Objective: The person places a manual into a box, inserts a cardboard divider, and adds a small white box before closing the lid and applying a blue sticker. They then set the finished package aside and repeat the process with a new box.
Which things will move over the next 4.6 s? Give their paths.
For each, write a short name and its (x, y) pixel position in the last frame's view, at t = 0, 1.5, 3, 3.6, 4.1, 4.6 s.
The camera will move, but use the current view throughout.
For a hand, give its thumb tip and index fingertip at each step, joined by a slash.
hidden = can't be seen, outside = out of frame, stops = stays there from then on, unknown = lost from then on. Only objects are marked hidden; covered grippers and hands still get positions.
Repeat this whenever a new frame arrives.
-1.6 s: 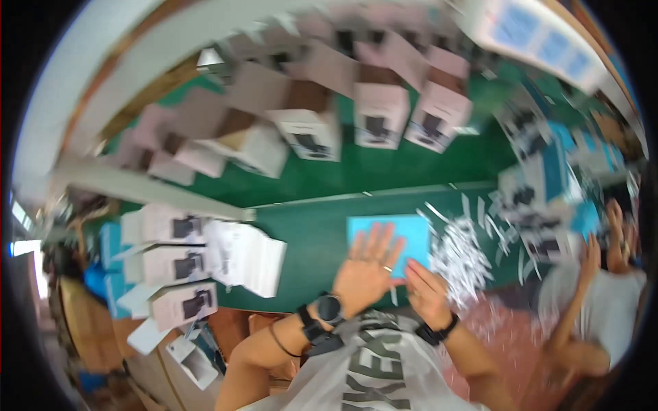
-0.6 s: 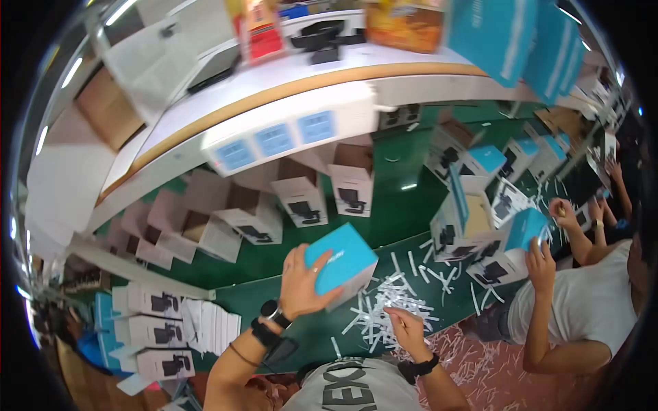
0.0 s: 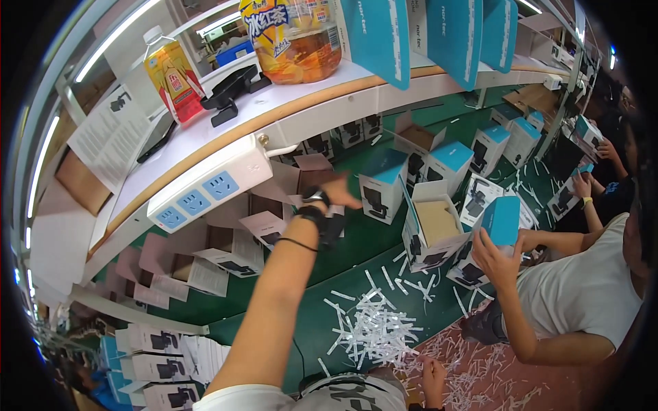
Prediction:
white product box with blue lid: (269, 221) (269, 221) (297, 335) stops
small yellow utility knife: hidden (370, 349) (320, 334) (313, 320) (315, 317) (315, 333)
left hand: (358, 205)/(355, 181) (185, 362)/(182, 360) (261, 356)/(234, 340) (298, 363)/(287, 332) stops
right hand: (426, 360)/(422, 360) (358, 352)/(357, 349) (306, 339)/(311, 326) (307, 317)/(309, 313) (307, 315)/(309, 312) (309, 339)/(308, 330)

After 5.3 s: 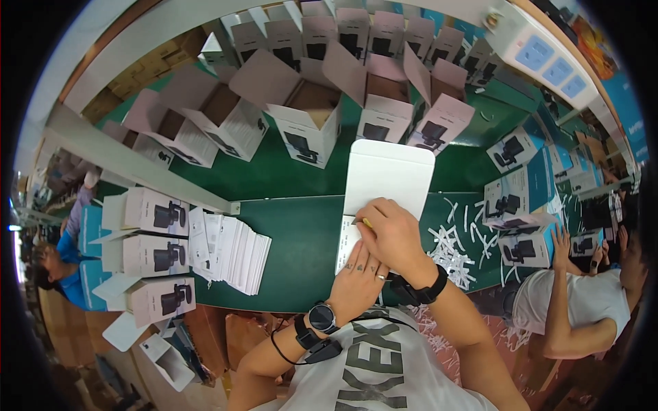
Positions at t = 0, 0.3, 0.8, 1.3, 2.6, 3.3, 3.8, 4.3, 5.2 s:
white product box with blue lid: (375, 236) (371, 236) (370, 241) (360, 254) (351, 253) (344, 254) (343, 253) (333, 261) (326, 256)
small yellow utility knife: (366, 223) (356, 229) (440, 231) hidden hidden hidden (328, 271) (439, 249) (359, 309)
left hand: (380, 278)/(386, 252) (373, 282)/(379, 258) (365, 280)/(374, 252) (361, 289)/(360, 256) (344, 290)/(346, 266) (339, 290)/(341, 269) (337, 289)/(337, 273) (323, 292)/(302, 245) (308, 294)/(318, 253)
right hand: (363, 228)/(363, 221) (349, 230)/(348, 224) (412, 234)/(417, 225) (435, 255)/(401, 263) (317, 274)/(316, 266) (314, 270)/(313, 263) (318, 283)/(316, 274) (416, 267)/(422, 245) (353, 294)/(349, 281)

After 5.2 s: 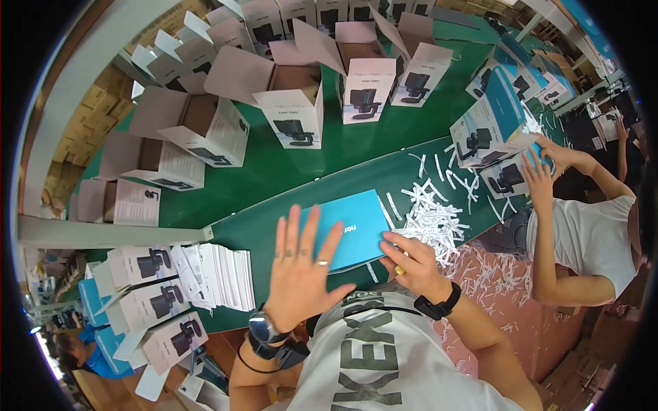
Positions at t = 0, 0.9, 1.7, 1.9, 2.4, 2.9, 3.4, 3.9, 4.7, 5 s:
white product box with blue lid: (347, 231) (337, 228) (466, 92) (448, 75) (453, 86) stops
white product box with blue lid: (367, 80) (367, 80) (367, 80) (367, 80) (361, 76) (374, 216) (354, 222) (348, 217) (342, 225) (341, 223)
small yellow utility knife: (399, 270) hidden hidden hidden hidden (440, 220) hidden hidden (402, 262) (413, 221)
folded white paper manual: hidden hidden hidden hidden hidden hidden (159, 302) (173, 287) (293, 266) hidden
left hand: (346, 274)/(345, 227) (341, 265)/(344, 216) (447, 116)/(440, 78) (437, 95)/(438, 73) (353, 95)/(357, 91) (336, 256)/(307, 225) (336, 271)/(311, 228) (184, 285)/(179, 289) (316, 256)/(278, 233) (316, 252)/(274, 226)
right hand: (386, 259)/(380, 246) (369, 258)/(364, 247) (455, 259)/(451, 256) (457, 266)/(452, 263) (433, 246)/(432, 242) (419, 217)/(431, 195) (407, 223)/(409, 212) (394, 224)/(394, 214) (390, 267)/(388, 257) (398, 229)/(396, 215)

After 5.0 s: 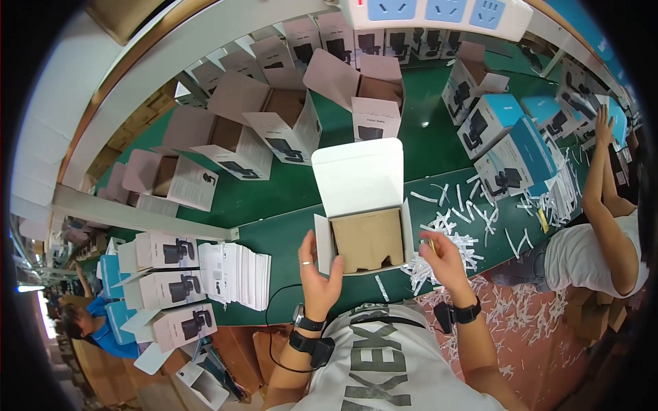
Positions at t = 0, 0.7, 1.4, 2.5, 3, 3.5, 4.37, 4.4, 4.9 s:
white product box with blue lid: (365, 238) (368, 234) hidden (352, 239) (352, 240) (338, 241) (330, 261) (329, 261) (329, 255)
small yellow utility knife: (432, 247) (423, 214) (413, 228) (329, 227) (323, 243) (313, 249) (296, 262) (296, 261) (307, 272)
left hand: (339, 260)/(306, 232) (378, 270)/(382, 227) unknown
right hand: (417, 252)/(418, 239) (416, 212)/(419, 206) (400, 229)/(406, 221) (324, 231)/(324, 226) (323, 245)/(321, 236) (379, 191)/(375, 180) (293, 269)/(288, 263) (292, 270)/(287, 264) (303, 288)/(293, 271)

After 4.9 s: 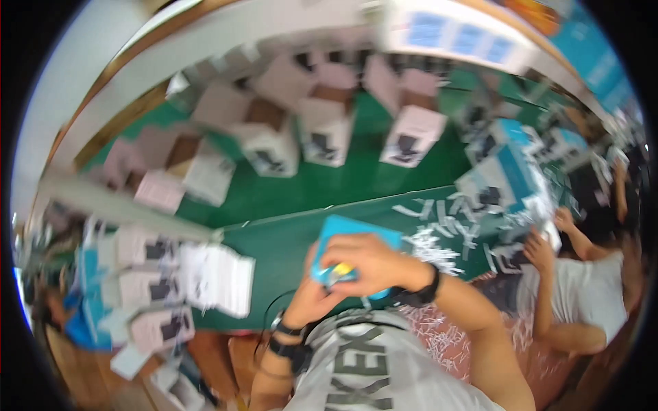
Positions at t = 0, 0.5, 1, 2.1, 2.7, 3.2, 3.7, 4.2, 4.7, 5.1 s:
white product box with blue lid: (356, 255) (334, 264) (346, 258) (352, 259) (226, 190) (228, 199) (246, 177) (259, 177) stops
white product box with blue lid: (327, 125) (327, 125) (327, 125) (327, 125) (327, 125) (355, 163) (377, 222) (387, 216) (376, 237) (358, 247)
small yellow utility knife: (341, 270) (441, 272) (399, 293) (396, 295) (411, 184) (369, 174) (383, 263) (397, 267) (410, 270) (407, 289)
folded white paper manual: hidden hidden hidden hidden hidden hidden (170, 294) (181, 281) (224, 306) (323, 271)
left hand: (344, 292)/(338, 261) (319, 294)/(305, 253) (337, 292)/(328, 266) (361, 288)/(373, 248) (232, 208)/(206, 177) (232, 191)/(200, 177) (253, 191)/(239, 178) (187, 296)/(184, 294) (240, 309)/(218, 295) (331, 271)/(309, 241)
right hand: (336, 287)/(327, 270) (428, 273)/(431, 256) (384, 286)/(388, 272) (383, 287)/(382, 276) (401, 180)/(402, 171) (361, 174)/(364, 169) (372, 262)/(379, 257) (434, 209)/(438, 194) (404, 255)/(416, 247) (393, 289)/(399, 275)

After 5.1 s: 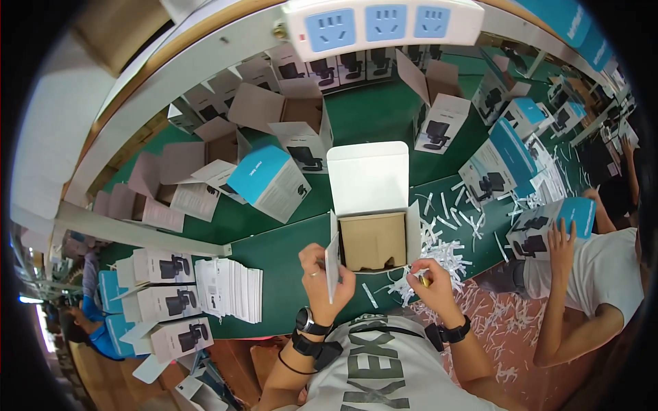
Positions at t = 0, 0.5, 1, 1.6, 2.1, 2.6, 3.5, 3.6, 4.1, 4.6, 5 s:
white product box with blue lid: (372, 238) (372, 238) (373, 236) (372, 236) (372, 238) (363, 240) (348, 245) (353, 252) (344, 259) stops
small yellow utility knife: (424, 279) (435, 245) (425, 216) (425, 247) (400, 225) (345, 230) (414, 221) (417, 255) (329, 261) (333, 271) hidden
left hand: (346, 263)/(321, 235) (361, 262)/(331, 224) (385, 274)/(396, 232) (384, 275)/(394, 232) (390, 274)/(388, 238) (378, 277)/(376, 251) (368, 290)/(363, 251) (363, 290)/(357, 256) (344, 287)/(343, 265) (344, 293)/(346, 265) (341, 292)/(343, 268)
right hand: (410, 279)/(416, 266) (417, 246)/(420, 234) (419, 214)/(422, 210) (416, 251)/(419, 239) (398, 228)/(396, 216) (340, 234)/(340, 228) (403, 222)/(396, 208) (396, 261)/(392, 247) (328, 269)/(320, 259) (328, 276)/(323, 270) (317, 274)/(314, 268)

